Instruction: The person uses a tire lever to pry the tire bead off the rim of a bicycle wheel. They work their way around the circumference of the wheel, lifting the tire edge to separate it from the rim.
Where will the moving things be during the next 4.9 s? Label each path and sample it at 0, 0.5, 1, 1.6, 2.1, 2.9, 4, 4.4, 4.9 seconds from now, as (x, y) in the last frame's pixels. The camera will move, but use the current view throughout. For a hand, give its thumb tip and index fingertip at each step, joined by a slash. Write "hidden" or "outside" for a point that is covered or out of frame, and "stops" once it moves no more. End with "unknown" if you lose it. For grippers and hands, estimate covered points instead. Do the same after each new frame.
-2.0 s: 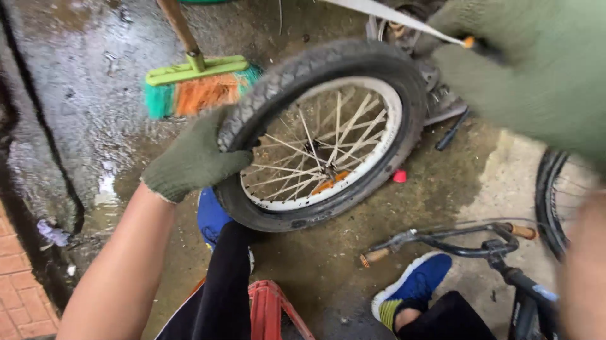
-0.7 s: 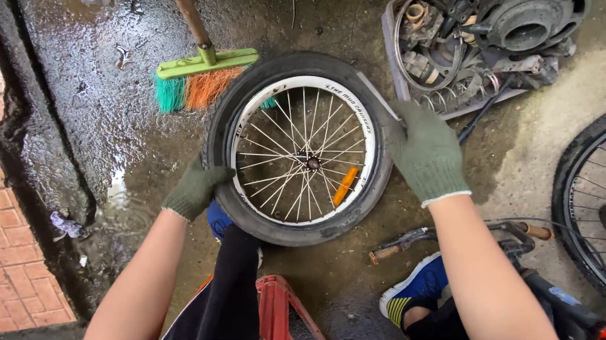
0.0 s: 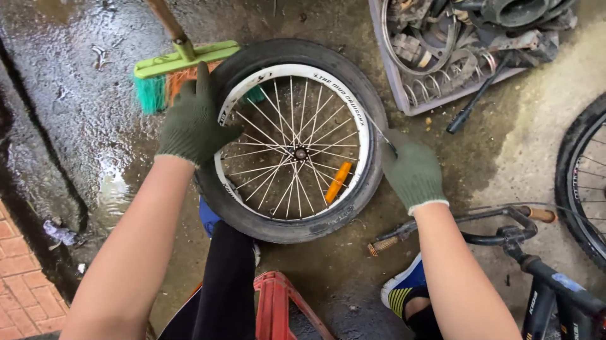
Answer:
small bicycle wheel with white rim and black tire: (294, 143) (298, 143) (296, 151) (294, 153) (294, 154) (293, 150) (296, 152) stops
screwdriver with black and orange handle: (390, 144) (380, 131) (368, 127) (353, 82) (354, 82) (344, 102) (378, 139) (379, 127) (381, 109)
left hand: (241, 134)/(200, 64) (242, 122)/(228, 58) (234, 135)/(232, 67) (235, 135)/(225, 76) (233, 133)/(227, 75) (272, 120)/(253, 52) (265, 100)/(261, 57) (258, 104)/(250, 54) (249, 118)/(239, 77)
right hand: (384, 146)/(385, 134) (379, 136)/(378, 122) (365, 126)/(367, 114) (355, 79)/(350, 75) (356, 84)/(352, 82) (346, 108)/(346, 104) (381, 158)/(381, 140) (370, 155)/(371, 135) (383, 121)/(369, 109)

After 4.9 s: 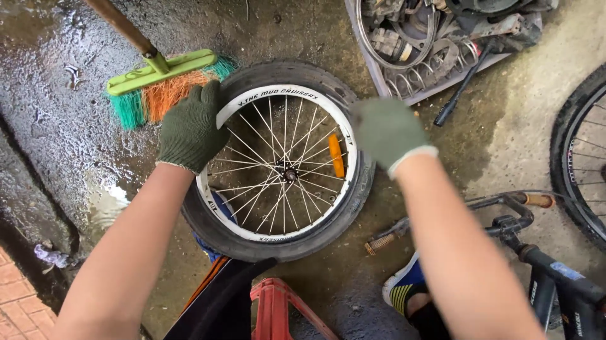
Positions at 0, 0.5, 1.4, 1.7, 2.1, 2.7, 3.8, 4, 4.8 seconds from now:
screwdriver with black and orange handle: (359, 107) (358, 85) (359, 135) (358, 149) (350, 126) (367, 65) (374, 169) (350, 181) (403, 102)
right hand: (362, 120)/(348, 108) (358, 90)/(361, 85) (349, 132)/(353, 117) (361, 145)/(361, 132) (342, 138)/(351, 124) (371, 37)/(393, 47) (353, 160)/(373, 156) (339, 177)/(347, 175) (430, 76)/(431, 73)

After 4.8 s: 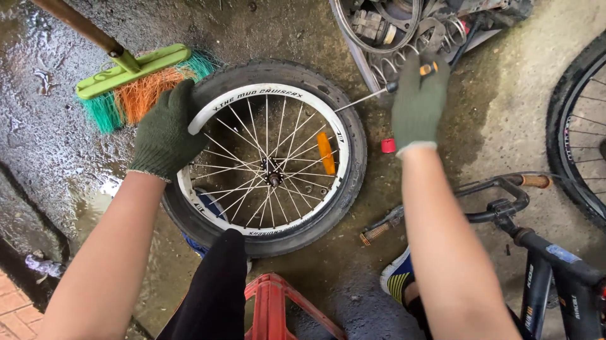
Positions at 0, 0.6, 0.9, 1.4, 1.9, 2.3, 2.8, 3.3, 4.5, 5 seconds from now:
screwdriver with black and orange handle: (387, 89) (414, 144) (400, 155) (393, 155) (385, 170) (347, 195) (394, 117) (400, 119) (371, 170) (356, 187)
left hand: (207, 129)/(191, 82) (220, 123)/(200, 88) (238, 113)/(219, 89) (239, 103)/(219, 81) (242, 128)/(226, 80) (245, 122)/(220, 75) (234, 124)/(208, 86) (229, 128)/(207, 92) (212, 145)/(183, 122) (210, 150)/(180, 126)
right hand: (413, 59)/(415, 55) (443, 147)/(455, 143) (425, 159)/(437, 155) (416, 161)/(430, 153) (381, 174)/(396, 170) (339, 187)/(346, 184) (391, 99)/(404, 107) (431, 98)/(432, 106) (364, 158)/(377, 155) (351, 177)/(355, 180)

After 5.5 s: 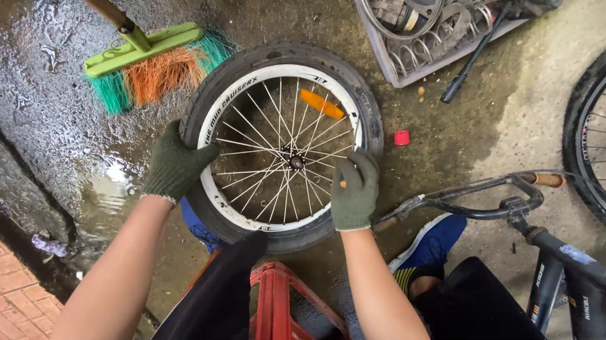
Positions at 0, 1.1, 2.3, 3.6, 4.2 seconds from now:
screwdriver with black and orange handle: (347, 172) (403, 110) (406, 104) (408, 95) (400, 111)
left hand: (220, 147)/(189, 126) (221, 152)/(191, 129) (216, 160)/(188, 136) (218, 154)/(191, 139) (219, 153)/(191, 140)
right hand: (339, 162)/(339, 161) (410, 92)/(419, 95) (418, 77)/(419, 83) (452, 59)/(438, 67) (388, 96)/(401, 96)

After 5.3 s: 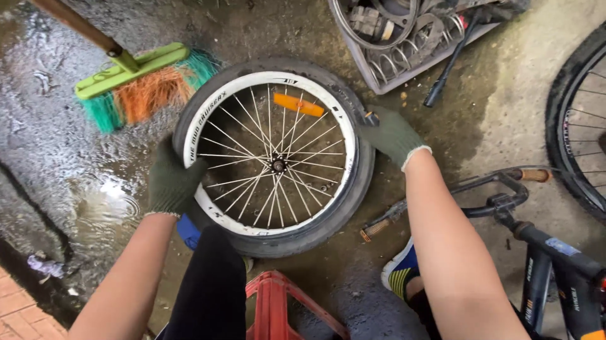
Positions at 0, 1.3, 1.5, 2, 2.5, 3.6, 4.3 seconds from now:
screwdriver with black and orange handle: (367, 118) (365, 123) (366, 123) (369, 121) (396, 119) (399, 136) (344, 163)
left hand: (206, 158)/(174, 136) (212, 127)/(203, 118) (217, 126)/(205, 118) (222, 131)/(205, 122) (215, 135)/(203, 124) (209, 137)/(199, 128) (225, 163)/(205, 161)
right hand: (357, 131)/(364, 118) (354, 130)/(361, 117) (354, 129)/(362, 119) (354, 126)/(363, 114) (391, 117)/(396, 99) (398, 120)/(404, 119) (331, 158)/(338, 141)

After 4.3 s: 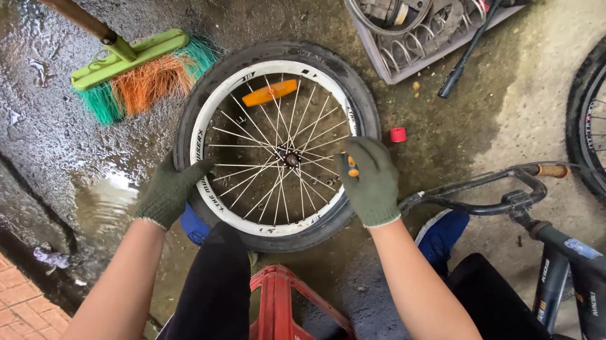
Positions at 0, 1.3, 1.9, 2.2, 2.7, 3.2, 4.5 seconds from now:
screwdriver with black and orange handle: (351, 162) (334, 123) (360, 89) (373, 76) (362, 58) (355, 54) (383, 115)
left hand: (226, 162)/(206, 158) (224, 161)/(201, 158) (211, 160)/(197, 146) (207, 160)/(193, 144) (211, 166)/(188, 143) (208, 164)/(183, 143) (209, 162)/(176, 138)
right hand: (338, 157)/(346, 140) (313, 158)/(317, 154) (350, 86)/(357, 66) (367, 66)/(374, 54) (358, 46)/(360, 40) (344, 43)/(343, 35) (379, 111)/(390, 96)

